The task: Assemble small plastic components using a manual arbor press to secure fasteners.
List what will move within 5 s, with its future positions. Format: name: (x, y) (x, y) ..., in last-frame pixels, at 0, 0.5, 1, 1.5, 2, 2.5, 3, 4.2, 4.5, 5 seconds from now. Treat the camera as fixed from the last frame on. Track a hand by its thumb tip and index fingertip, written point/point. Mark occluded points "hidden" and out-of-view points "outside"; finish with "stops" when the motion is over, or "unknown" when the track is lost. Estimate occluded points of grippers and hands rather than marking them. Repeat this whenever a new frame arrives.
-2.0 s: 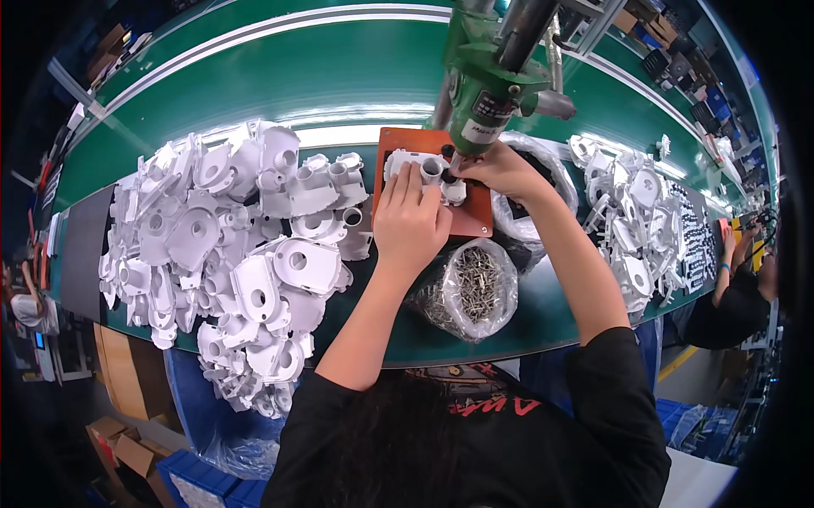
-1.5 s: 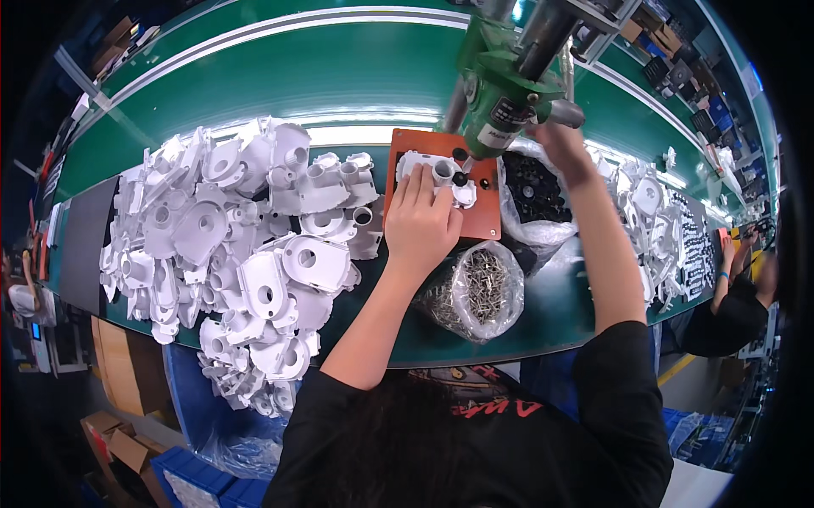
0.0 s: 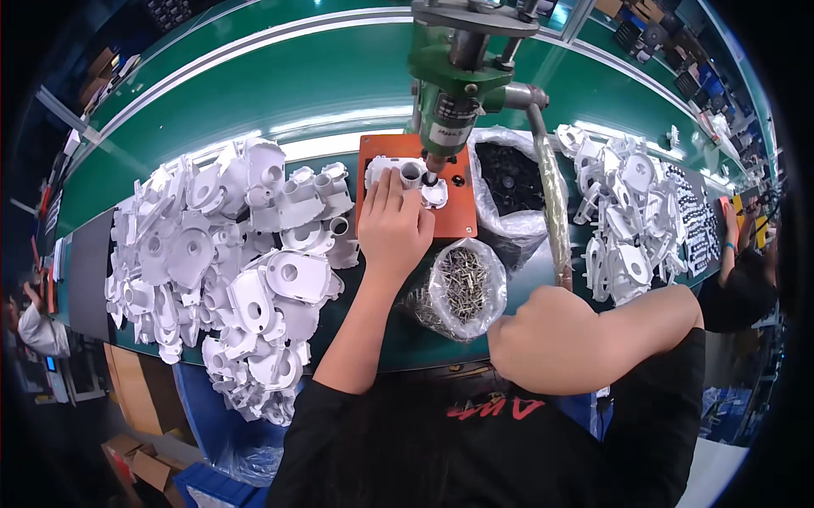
metal press lever with red knob: (555, 210) (609, 73) (515, 21) stops
white plastic assembly with black cap: (406, 179) (408, 184) (415, 182) (414, 184) (396, 190) (343, 163) (363, 90) stops
white plastic housing with tube: hidden hidden hidden hidden hidden hidden hidden (332, 213) (438, 295) (447, 299)
white plastic plate with hole: hidden hidden hidden hidden hidden hidden (547, 147) (509, 250) (482, 297) (483, 300)
left hand: (414, 205)/(409, 193) (410, 201)/(404, 193) (401, 202)/(395, 187) (403, 185)/(393, 157) (398, 174)/(373, 148) (336, 150)/(316, 149) (319, 180)/(311, 162) (328, 219)/(318, 187) (437, 310)/(417, 272) (453, 319)/(433, 293)

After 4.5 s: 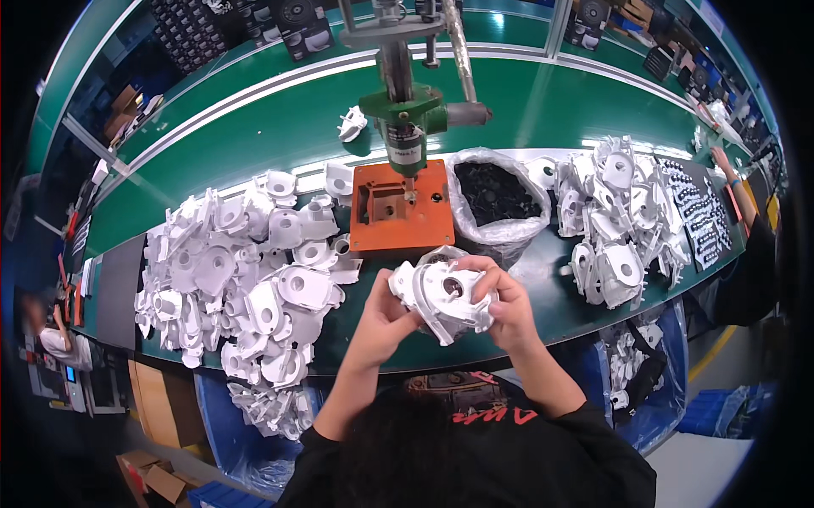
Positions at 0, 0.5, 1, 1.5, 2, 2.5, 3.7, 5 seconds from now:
white plastic housing with tube: (422, 295) (429, 297) (435, 299) (438, 298) (428, 287) (387, 223) (387, 199) (394, 199)
white plastic plate with hole: (458, 292) (464, 298) (457, 304) (463, 306) (449, 297) (402, 227) (406, 206) (416, 210)
left hand: (421, 307)/(404, 275) (434, 315)/(417, 293) (441, 324)/(430, 299) (436, 310)/(424, 279) (430, 306)/(418, 284) (384, 253)/(379, 238) (397, 223)/(387, 214) (407, 223)/(397, 213)
right hand: (494, 308)/(480, 300) (464, 329)/(475, 284) (461, 334)/(471, 264) (449, 345)/(468, 263) (467, 313)/(469, 261) (480, 229)/(487, 218) (487, 221)/(488, 215) (424, 206)/(423, 197)

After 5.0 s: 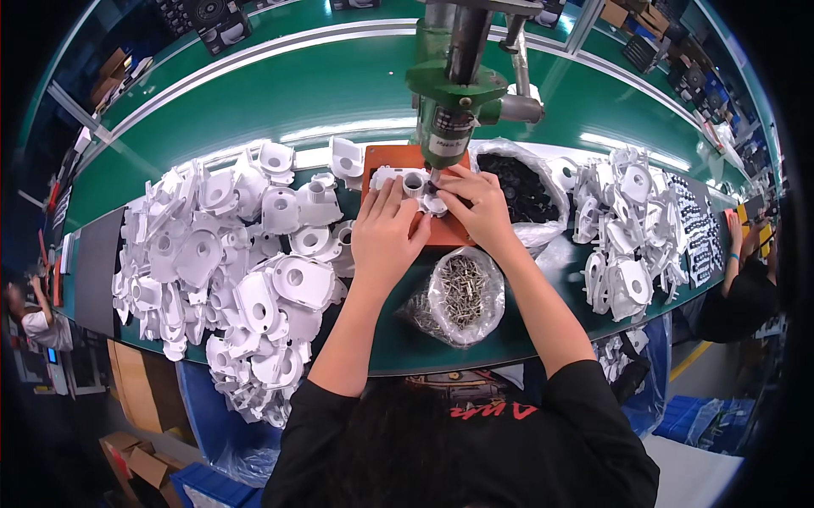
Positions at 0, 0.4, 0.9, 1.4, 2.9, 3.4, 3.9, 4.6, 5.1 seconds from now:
right hand: (439, 197)/(438, 187) (439, 194)/(438, 184) (436, 200)/(436, 189) (437, 195)/(435, 184) (462, 297)/(459, 289) (460, 295)/(459, 289) (460, 291)/(462, 287) (454, 190)/(456, 186) (439, 180)/(440, 175)

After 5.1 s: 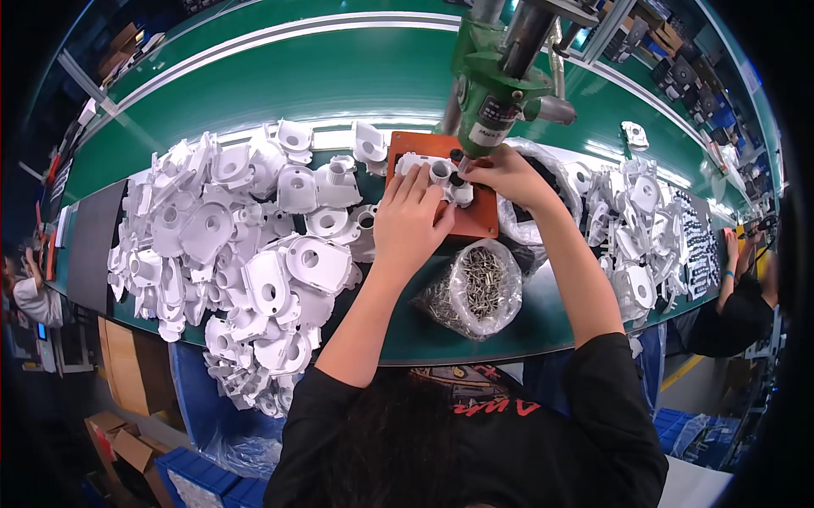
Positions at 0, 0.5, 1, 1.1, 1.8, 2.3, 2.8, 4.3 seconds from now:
metal press lever with red knob: (557, 63) (557, 63) (563, 52) (563, 51) (571, 205) (675, 104) (563, 43) (563, 43)
white plastic housing with tube: (434, 175) (432, 176) (431, 177) (430, 176) (440, 176) (443, 174) (446, 178) (411, 88)
white plastic plate with hole: (459, 192) (457, 192) (454, 192) (454, 193) (464, 192) (467, 190) (468, 193) (413, 92)
white plastic housing with tube: (370, 145) (370, 145) (370, 145) (370, 145) (370, 145) (370, 145) (370, 145) (348, 142)
right hand: (463, 172)/(463, 167) (463, 180)/(461, 171) outside outside (535, 371)/(548, 351) (752, 103)/(716, 100) (561, 161)/(558, 151) (586, 288)/(593, 281)

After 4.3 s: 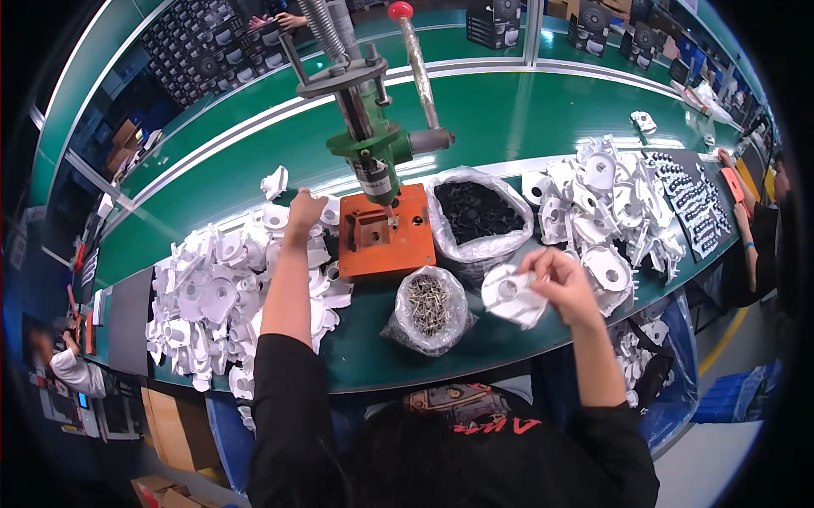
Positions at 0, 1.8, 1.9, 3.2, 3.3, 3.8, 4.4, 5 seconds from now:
white plastic housing with tube: (327, 211) (403, 288) (407, 291) (421, 285) (415, 288) (369, 254) (363, 229) (369, 227)
white plastic plate with hole: (515, 295) (439, 305) (435, 306) (430, 297) (427, 300) (379, 254) (379, 230) (386, 230)
left hand: (324, 196)/(307, 193) (391, 296)/(390, 282) (395, 300)/(395, 287) (411, 312)/(411, 300) (413, 314)/(406, 304) (371, 276)/(361, 273) (361, 249)/(356, 238) (374, 245)/(365, 231)
right hand: (532, 287)/(540, 278) (463, 314)/(473, 265) (458, 313)/(467, 265) (441, 323)/(450, 271) (440, 325)/(446, 273) (466, 237)/(461, 222) (459, 235)/(461, 229) (462, 234)/(463, 229)

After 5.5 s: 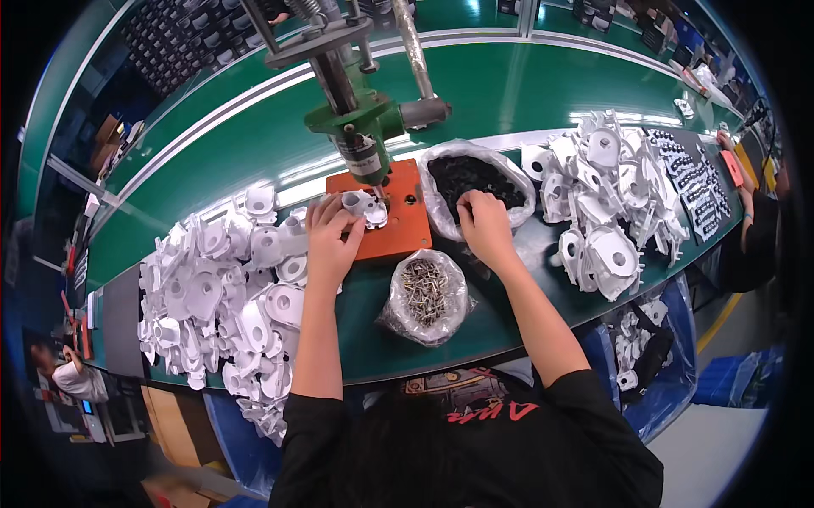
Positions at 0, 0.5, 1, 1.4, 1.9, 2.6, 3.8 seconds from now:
white plastic plate with hole: (374, 215) (386, 213) (388, 213) (391, 212) (392, 215) (393, 215) hidden
left hand: (359, 222)/(351, 220) (368, 223)/(362, 220) (374, 227)/(369, 222) stops
right hand: (460, 208)/(463, 204) (460, 208)/(464, 203) (459, 211)/(464, 203) (463, 200)/(467, 195) (400, 195)/(403, 191) (395, 198)/(400, 185) (434, 304)/(437, 291)

